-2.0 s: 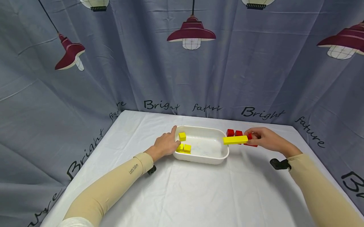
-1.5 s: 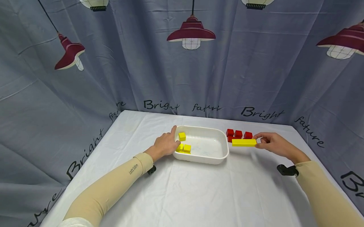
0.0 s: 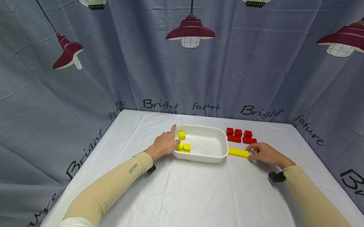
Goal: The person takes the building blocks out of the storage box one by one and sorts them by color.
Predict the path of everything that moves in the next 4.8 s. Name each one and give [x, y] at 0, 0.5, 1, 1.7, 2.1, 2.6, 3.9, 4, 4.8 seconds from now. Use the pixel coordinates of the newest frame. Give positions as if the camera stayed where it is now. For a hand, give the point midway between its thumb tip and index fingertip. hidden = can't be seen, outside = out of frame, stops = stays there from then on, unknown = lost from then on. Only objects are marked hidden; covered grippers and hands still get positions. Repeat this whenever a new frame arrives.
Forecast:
right hand: [251, 155] [251, 155] [250, 151] [243, 146] [239, 143] [233, 141] [209, 138] [207, 138] [196, 141]

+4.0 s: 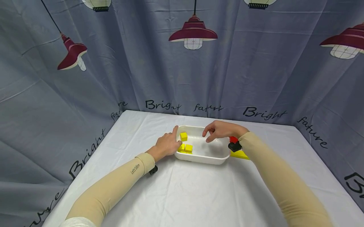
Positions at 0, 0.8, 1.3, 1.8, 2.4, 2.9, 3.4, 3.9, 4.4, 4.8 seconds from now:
yellow cube block: [189, 148] [189, 148] [189, 148] [189, 148] [189, 149] [190, 148] [192, 147] [197, 144] [208, 143] [217, 142]
right hand: [209, 140] [198, 142] [195, 145] [195, 149] [195, 150] [196, 149] [198, 146] [204, 143] [214, 143] [223, 142]

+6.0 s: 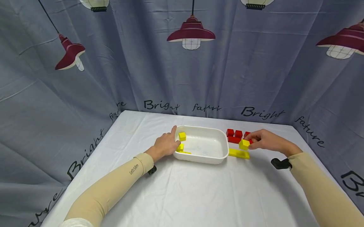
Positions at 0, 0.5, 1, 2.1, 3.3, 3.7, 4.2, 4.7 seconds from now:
yellow cube block: [244, 144] [252, 149] [256, 152] stops
right hand: [251, 146] [258, 148] [261, 152] [261, 153] [236, 141] [226, 138] [210, 138] [202, 145]

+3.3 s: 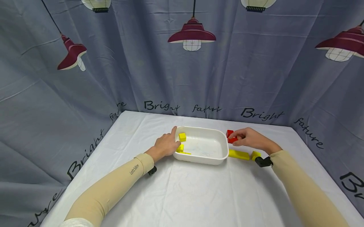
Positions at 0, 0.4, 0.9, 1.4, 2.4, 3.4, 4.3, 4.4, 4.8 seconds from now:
medium yellow rectangular block: [185, 153] [185, 153] [185, 153] [185, 153] [185, 153] [185, 151] [188, 149] [189, 148] [194, 145]
right hand: [236, 142] [226, 139] [210, 139] [202, 146] [197, 154] [193, 154] [197, 149] [198, 148] [203, 145]

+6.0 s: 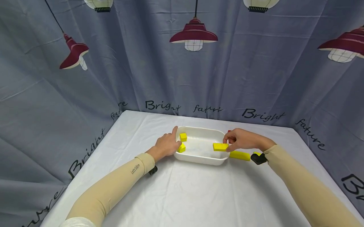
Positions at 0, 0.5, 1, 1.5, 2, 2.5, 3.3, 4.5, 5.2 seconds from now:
medium yellow rectangular block: [221, 147] [231, 151] [238, 156] [240, 163] [237, 164] [236, 164] stops
right hand: [230, 149] [241, 153] [247, 158] [248, 164] [245, 166] [243, 166] [241, 153] [206, 142] [194, 142]

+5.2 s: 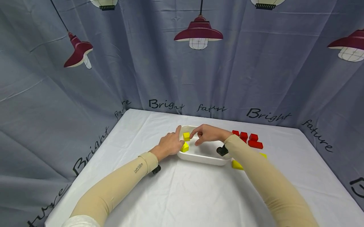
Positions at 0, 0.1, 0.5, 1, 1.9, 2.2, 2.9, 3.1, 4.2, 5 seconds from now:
yellow cube block: [185, 148] [185, 148] [185, 148] [185, 147] [192, 143] [198, 142] [210, 143] [216, 145] [244, 156] [254, 162]
right hand: [198, 142] [196, 143] [193, 144] [191, 146] [199, 144] [204, 142] [217, 144] [223, 145] [253, 157] [262, 163]

